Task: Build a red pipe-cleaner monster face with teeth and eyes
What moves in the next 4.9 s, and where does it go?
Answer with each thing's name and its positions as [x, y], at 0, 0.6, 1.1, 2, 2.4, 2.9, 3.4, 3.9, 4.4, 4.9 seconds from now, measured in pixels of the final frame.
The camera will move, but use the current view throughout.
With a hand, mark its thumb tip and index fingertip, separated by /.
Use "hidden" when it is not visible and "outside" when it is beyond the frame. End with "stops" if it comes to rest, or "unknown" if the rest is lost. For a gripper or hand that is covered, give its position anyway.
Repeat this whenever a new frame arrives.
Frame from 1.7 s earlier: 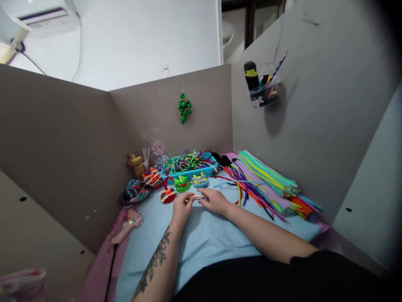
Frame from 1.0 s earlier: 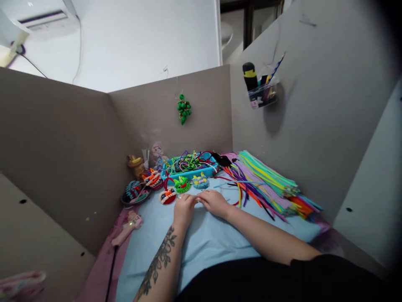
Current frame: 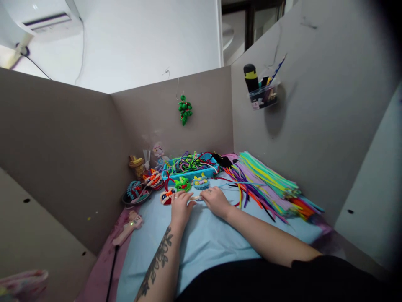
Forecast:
left hand: [194, 201]/[194, 195] [196, 204]/[195, 206] [190, 201]/[190, 189] [196, 202]/[198, 202] [196, 202]/[196, 200] [193, 199]/[192, 195] [196, 201]/[196, 199] stops
right hand: [202, 197]/[201, 198] [204, 197]/[202, 199] [207, 192]/[202, 189] [200, 200]/[199, 202] [200, 200]/[197, 198] [203, 196]/[200, 196] [198, 199]/[196, 199] stops

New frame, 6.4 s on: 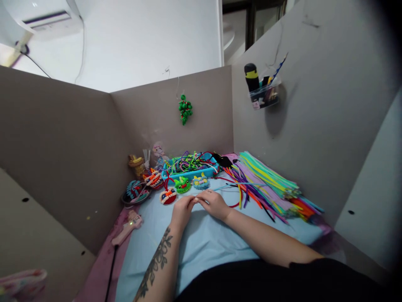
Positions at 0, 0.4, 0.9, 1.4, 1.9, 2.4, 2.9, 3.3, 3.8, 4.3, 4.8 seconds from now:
left hand: [195, 201]/[196, 199] [196, 201]/[197, 201] [195, 201]/[196, 198] [196, 202]/[197, 201] [188, 196]/[188, 195] [193, 199]/[194, 198] [197, 201]/[196, 198] [197, 200]/[198, 204] [194, 200]/[194, 196] [196, 200]/[197, 200] [195, 200]/[194, 197]
right hand: [199, 201]/[195, 200] [199, 201]/[197, 202] [199, 200]/[198, 201] [198, 201]/[198, 203] [202, 197]/[198, 190] [200, 198]/[197, 198] stops

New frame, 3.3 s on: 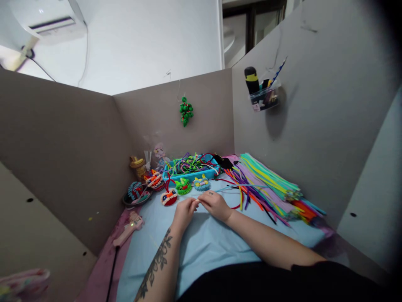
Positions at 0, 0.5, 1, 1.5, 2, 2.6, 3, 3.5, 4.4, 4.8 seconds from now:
red pipe-cleaner monster face: [170, 198] [170, 198] [170, 198] [170, 198] [170, 198] [170, 198] [170, 198] [170, 198] [169, 197] [186, 197]
left hand: [198, 202]/[199, 206] [195, 201]/[195, 197] [197, 201]/[198, 201] [196, 202]/[195, 198] [197, 203]/[196, 197] [194, 201]/[195, 197] [194, 200]/[195, 200] [198, 201]/[195, 197] [169, 185]/[168, 188] [179, 186]/[181, 189]

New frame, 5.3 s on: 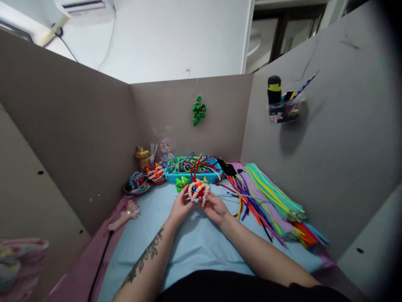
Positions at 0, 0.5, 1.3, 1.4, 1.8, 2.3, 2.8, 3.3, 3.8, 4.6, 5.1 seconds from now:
red pipe-cleaner monster face: [197, 192] [183, 191] [182, 192] [184, 193] [190, 194] [191, 192] [192, 191] [194, 190] [192, 189] [194, 192] [195, 192]
cream twisted pipe-cleaner strip: [205, 195] [200, 206] [200, 199] [201, 200] [199, 193] [197, 192] [206, 196] [208, 197] [204, 192] [196, 200] [197, 200]
left hand: [195, 201]/[190, 186] [183, 193]/[184, 192] [184, 195]/[184, 195] [185, 195]/[185, 195] [191, 197]/[190, 196] [194, 201]/[193, 198] [193, 200]/[191, 191] [188, 200]/[186, 186] [187, 194]/[185, 185] [191, 198]/[189, 190] [191, 198]/[190, 191]
right hand: [204, 196]/[205, 192] [199, 203]/[197, 203] [199, 197]/[199, 197] [199, 196]/[199, 197] [198, 197]/[200, 197] [197, 195]/[198, 197] [205, 191]/[205, 189] [208, 194]/[209, 191] [204, 195]/[205, 196] [198, 201]/[197, 199] [199, 201]/[198, 200]

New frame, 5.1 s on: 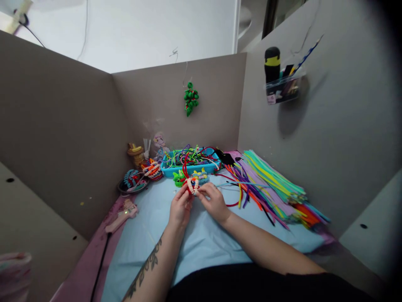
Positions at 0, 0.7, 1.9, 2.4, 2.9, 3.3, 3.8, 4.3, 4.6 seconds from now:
red pipe-cleaner monster face: [193, 185] [196, 185] [192, 190] [192, 195] [190, 184] stops
cream twisted pipe-cleaner strip: [196, 193] [195, 193] [195, 195] [194, 203] [195, 197] [194, 192] stops
left hand: [189, 191]/[188, 184] [194, 194]/[189, 186] [181, 196]/[181, 185] [179, 199]/[183, 186] [188, 189]/[184, 184] stops
right hand: [198, 194]/[197, 192] [197, 196]/[195, 196] [205, 196]/[207, 194] [206, 201]/[208, 199] [192, 201]/[195, 192] [196, 195]/[195, 193] stops

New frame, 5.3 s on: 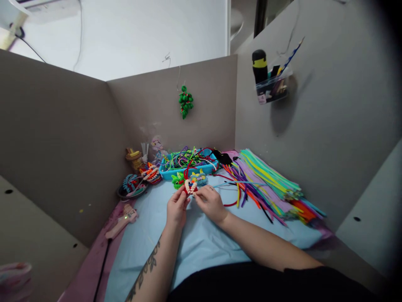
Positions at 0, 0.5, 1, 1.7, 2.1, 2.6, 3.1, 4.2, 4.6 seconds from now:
right hand: [196, 195]/[195, 197] [196, 195]/[194, 196] [197, 194]/[193, 193] [200, 191]/[195, 188] [200, 190]/[197, 190] [200, 190]/[197, 191] [200, 190]/[198, 191] [199, 192]/[195, 192] [197, 193]/[195, 194]

